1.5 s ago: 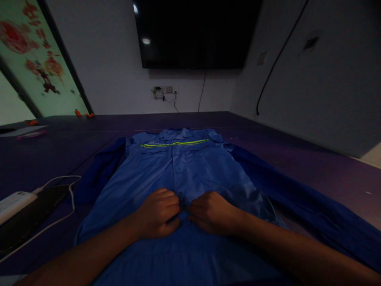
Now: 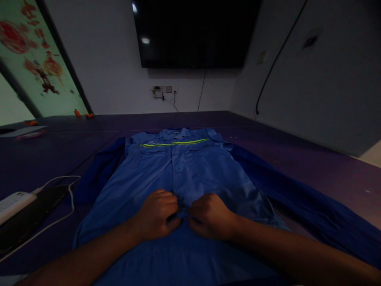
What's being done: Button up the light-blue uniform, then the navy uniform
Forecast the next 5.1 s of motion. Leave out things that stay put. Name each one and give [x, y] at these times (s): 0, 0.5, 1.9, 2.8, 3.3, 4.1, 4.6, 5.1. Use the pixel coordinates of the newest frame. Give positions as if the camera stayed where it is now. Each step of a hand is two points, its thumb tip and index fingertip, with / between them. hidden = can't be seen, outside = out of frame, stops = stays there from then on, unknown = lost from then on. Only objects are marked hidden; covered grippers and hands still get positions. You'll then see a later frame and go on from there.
light-blue uniform jacket: [179, 186] [179, 185] [180, 183] [180, 183] [180, 183] [180, 183] [181, 178] [181, 175]
left hand: [183, 218]/[174, 219] [182, 216]/[174, 218] [179, 221]/[177, 223] [162, 171]/[159, 162] [162, 156]/[160, 151] [159, 137]/[156, 134] [154, 136]/[155, 135] [153, 133]/[153, 131]
right hand: [190, 219]/[196, 221] [191, 218]/[190, 216] [188, 234]/[186, 218] [189, 169]/[190, 159] [184, 155]/[186, 148] [188, 135]/[192, 130] [192, 135]/[193, 132] [197, 132]/[195, 129]

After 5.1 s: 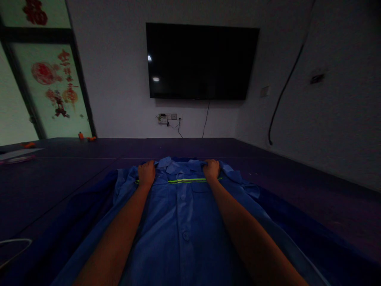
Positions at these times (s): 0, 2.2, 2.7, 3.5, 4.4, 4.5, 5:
light-blue uniform jacket: [185, 221] hidden hidden [367, 233] stops
left hand: [152, 166]/[153, 164] [272, 146]/[263, 143] [247, 201]/[242, 188] [171, 222]/[163, 206] unknown

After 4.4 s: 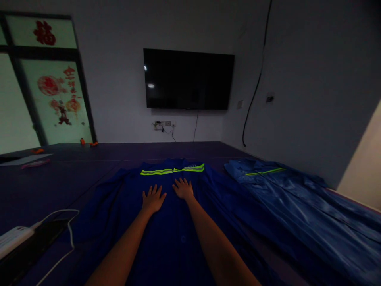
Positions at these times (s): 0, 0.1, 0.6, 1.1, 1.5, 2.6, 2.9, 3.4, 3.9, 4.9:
navy uniform jacket: [176, 219] [176, 219] [176, 219] [176, 219] [176, 219] [178, 209] stops

